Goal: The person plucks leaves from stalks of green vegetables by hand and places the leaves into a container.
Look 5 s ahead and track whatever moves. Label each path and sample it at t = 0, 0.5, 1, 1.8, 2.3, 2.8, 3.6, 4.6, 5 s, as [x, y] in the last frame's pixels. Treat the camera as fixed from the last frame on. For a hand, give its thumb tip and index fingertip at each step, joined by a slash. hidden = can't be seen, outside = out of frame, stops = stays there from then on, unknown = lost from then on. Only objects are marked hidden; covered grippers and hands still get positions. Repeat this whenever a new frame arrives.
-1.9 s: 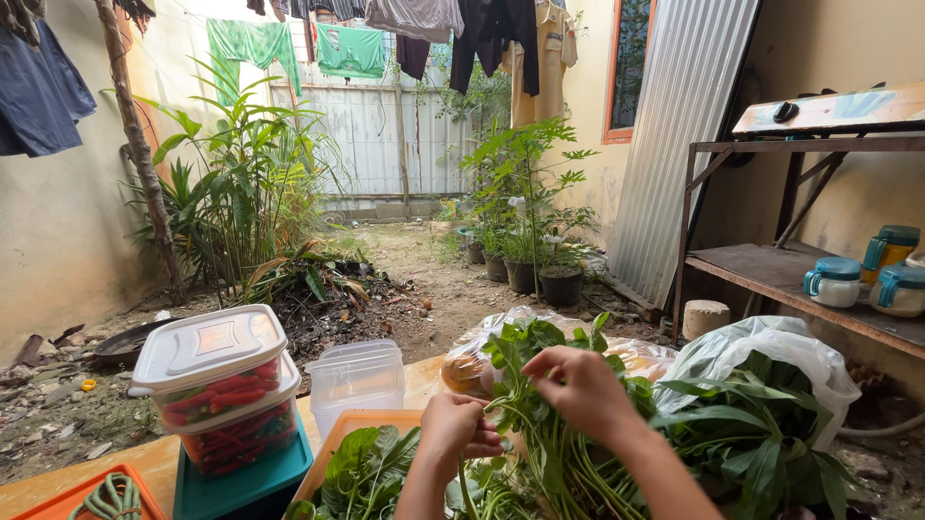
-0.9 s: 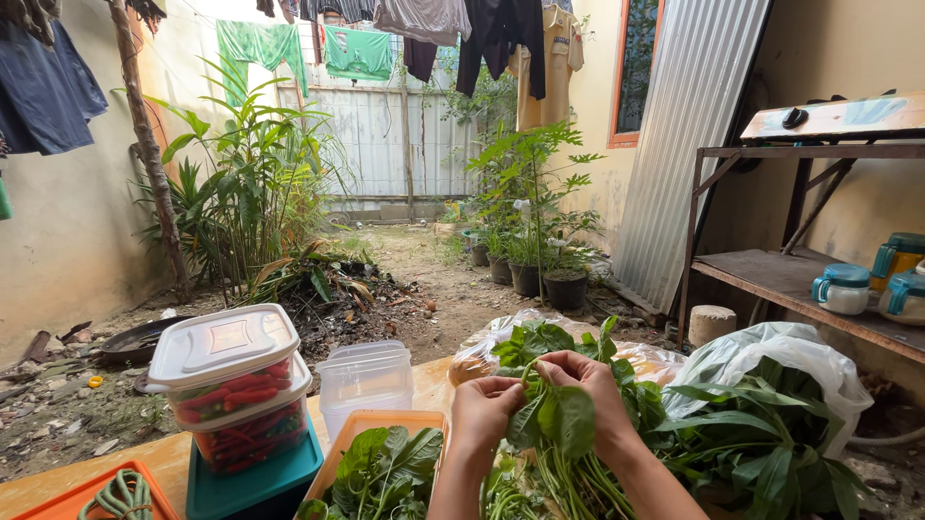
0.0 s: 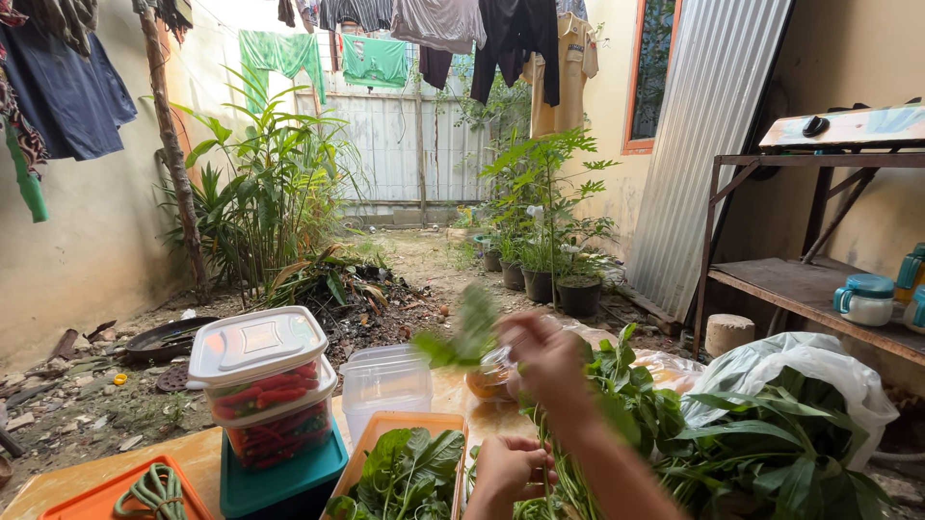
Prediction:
leafy green stalk: [545, 451] [548, 420] [565, 414] [543, 417] [556, 404] [554, 434] hidden hidden hidden
leafy green stalk: hidden hidden hidden hidden hidden hidden hidden [591, 433] [585, 407]
left hand: [548, 450]/[547, 450] [547, 423]/[559, 425] [563, 412]/[571, 410] [550, 387]/[556, 390] [561, 377]/[565, 377] [560, 402]/[561, 398] outside [574, 456]/[582, 441] [547, 440]/[557, 425]
right hand: [508, 335]/[501, 335] [547, 364]/[540, 353] [565, 365]/[567, 362] [574, 390]/[560, 376] [575, 373]/[567, 379] [630, 316]/[620, 315] [419, 467]/[412, 465] [614, 434]/[613, 429] [611, 413]/[609, 416]

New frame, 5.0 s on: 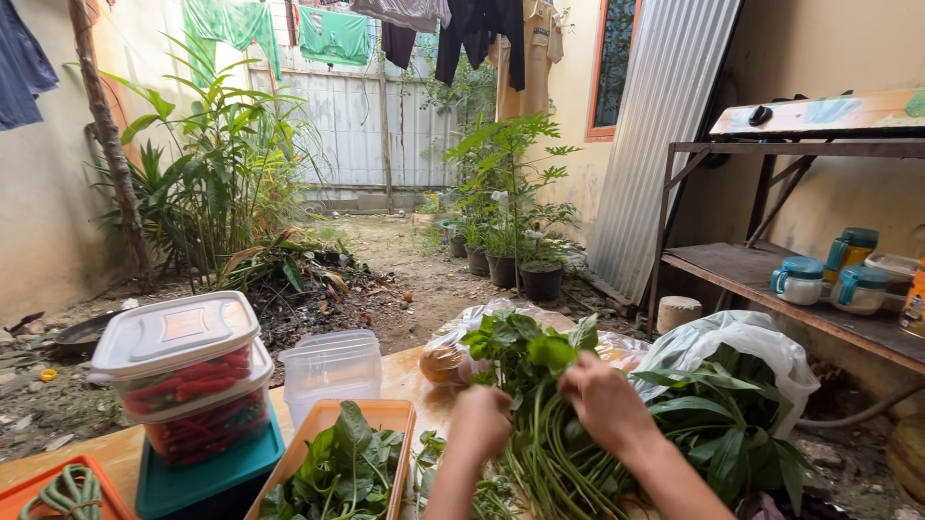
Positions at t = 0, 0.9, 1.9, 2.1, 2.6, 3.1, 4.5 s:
leafy green stalk: [541, 384] [517, 372] [505, 393] [503, 402] [480, 407] [509, 408] [461, 417]
left hand: [502, 418]/[513, 403] [513, 380]/[521, 385] [502, 404]/[507, 411] [495, 418]/[497, 431] [471, 417]/[470, 427] [503, 404]/[506, 406] [464, 417]/[469, 426]
right hand: [565, 389]/[563, 393] [532, 365]/[535, 358] [512, 372]/[522, 384] [505, 380]/[512, 395] [495, 401]/[496, 410] [520, 380]/[515, 391] [468, 408]/[464, 404]

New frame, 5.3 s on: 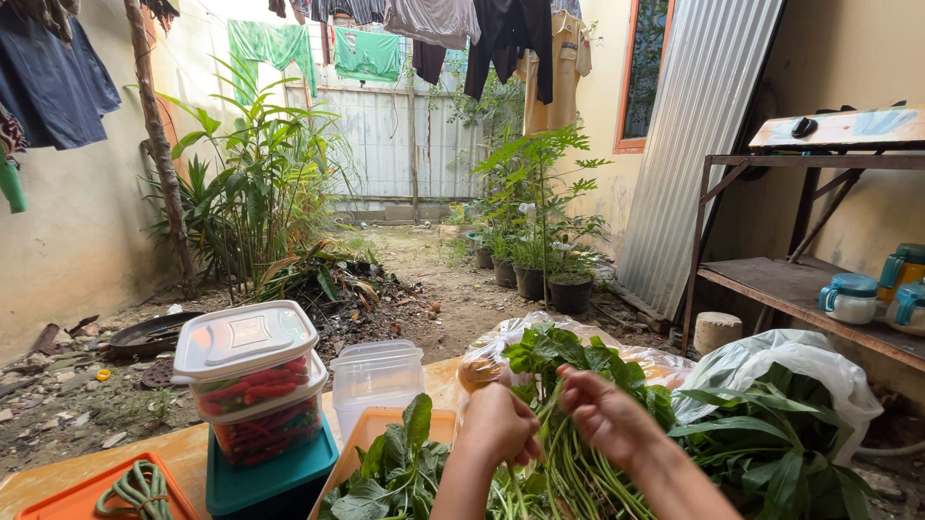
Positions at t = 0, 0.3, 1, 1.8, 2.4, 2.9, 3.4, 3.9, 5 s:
leafy green stalk: [546, 412] [515, 459] hidden hidden hidden hidden hidden hidden hidden
leafy green stalk: hidden hidden hidden [565, 382] [532, 373] [521, 391] [521, 432] [531, 430] [495, 437]
left hand: [534, 421]/[536, 429] [511, 468]/[509, 475] [532, 450]/[524, 438] [549, 398]/[549, 399] [521, 385]/[520, 382] [519, 400]/[519, 401] [518, 435]/[521, 442] [529, 427]/[540, 436] [499, 398]/[510, 397]
right hand: [569, 375]/[563, 375] [611, 325]/[601, 327] [535, 390]/[530, 382] [601, 373]/[596, 364] [556, 374]/[556, 369] [585, 333]/[577, 333] [594, 257]/[586, 244] [522, 364]/[521, 359] [560, 383]/[552, 362]

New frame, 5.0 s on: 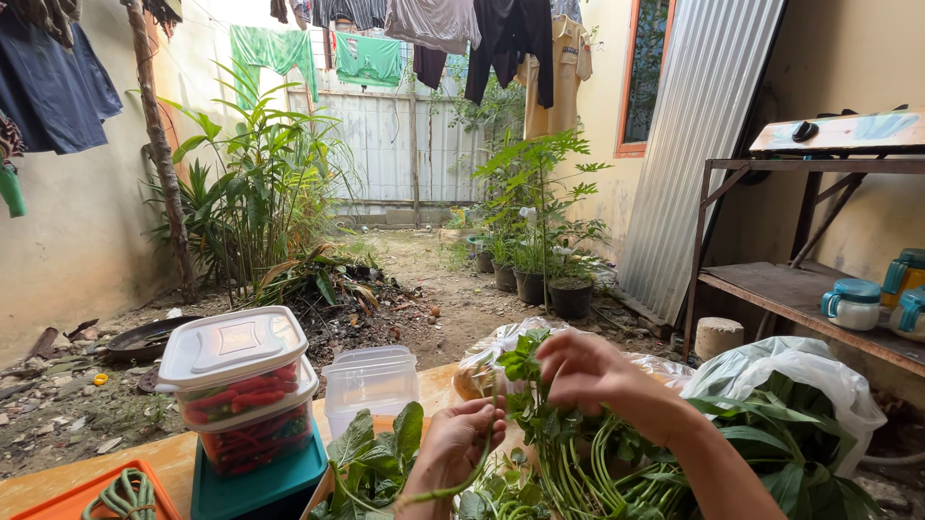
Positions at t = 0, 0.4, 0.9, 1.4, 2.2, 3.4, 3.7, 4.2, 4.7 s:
leafy green stalk: [487, 445] [501, 447] [518, 416] [499, 451] hidden hidden hidden hidden hidden
leafy green stalk: hidden hidden hidden hidden hidden [569, 392] [554, 400] [512, 439] hidden
left hand: [491, 405]/[503, 404] [514, 412]/[523, 415] [531, 392]/[535, 393] [509, 430]/[511, 428] [444, 514]/[442, 506] [559, 394]/[559, 388] [542, 397]/[546, 392] [517, 461]/[507, 460] [385, 510]/[370, 468]
right hand: [552, 392]/[544, 370] [533, 409]/[522, 400] [548, 396]/[543, 399] [608, 325]/[600, 330] outside [581, 390]/[583, 387] [562, 379]/[554, 383] [529, 298]/[520, 293] [390, 472]/[390, 467]

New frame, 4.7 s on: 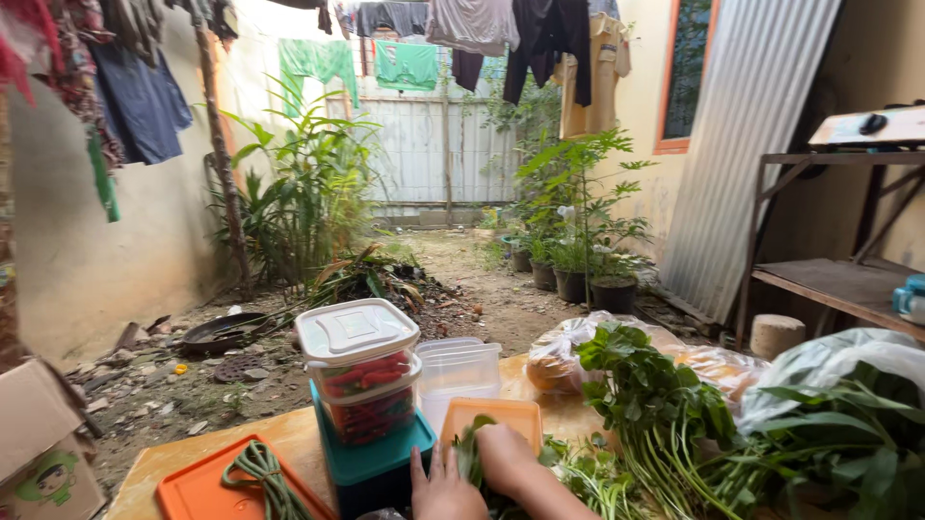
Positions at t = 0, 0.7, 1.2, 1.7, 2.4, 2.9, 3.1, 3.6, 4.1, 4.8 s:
leafy green stalk: hidden hidden [638, 431] [634, 417] [642, 410] [466, 419] [482, 429] [501, 439] [519, 431] [437, 417]
left hand: [476, 489]/[458, 450] [648, 430]/[645, 416] [629, 414]/[627, 410] [630, 416]/[630, 412] [637, 417]/[634, 419] [475, 387]/[481, 391] [486, 411]/[490, 416] [519, 412]/[526, 415] [548, 407]/[551, 414] [487, 413]/[481, 412]
right hand: [482, 453]/[480, 449] [694, 473]/[713, 480] [655, 447]/[654, 448] [659, 400]/[662, 395] [674, 360]/[677, 366] [528, 378]/[519, 376] [515, 380]/[513, 361] [546, 390]/[551, 394] [568, 405]/[567, 402] [589, 347]/[575, 351]

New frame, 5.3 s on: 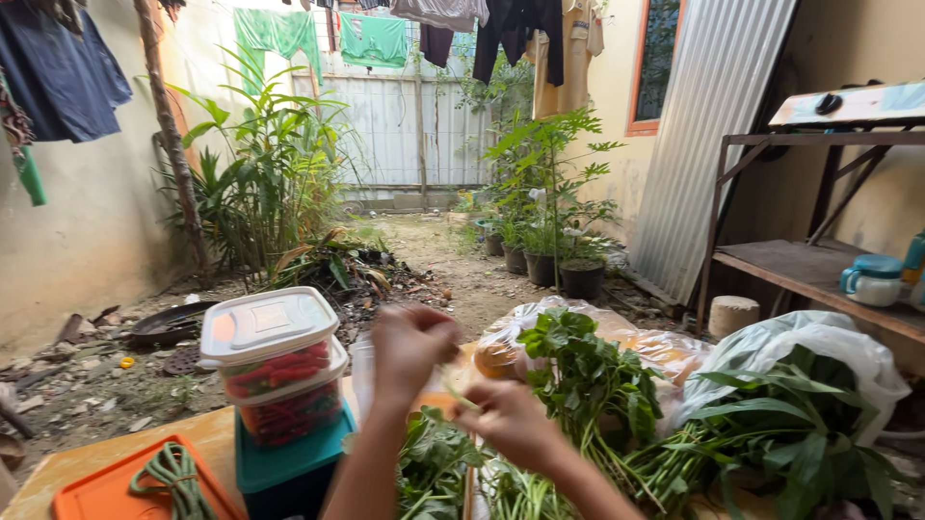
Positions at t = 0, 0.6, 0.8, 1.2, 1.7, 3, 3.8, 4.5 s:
leafy green stalk: hidden [606, 410] [601, 399] [580, 386] [527, 427] [496, 435] [509, 425] [397, 409]
left hand: [450, 325]/[454, 324] [591, 434]/[587, 429] [595, 414]/[585, 407] [575, 400]/[569, 393] [526, 443]/[524, 444] [505, 393]/[515, 394] [534, 387]/[536, 387] [415, 402]/[406, 393]
right hand: [459, 418]/[460, 416] [620, 410]/[616, 401] [621, 388]/[626, 386] [589, 351]/[589, 365] [537, 284]/[529, 281] [547, 412]/[551, 413] [543, 376]/[539, 380] [524, 317]/[518, 316]

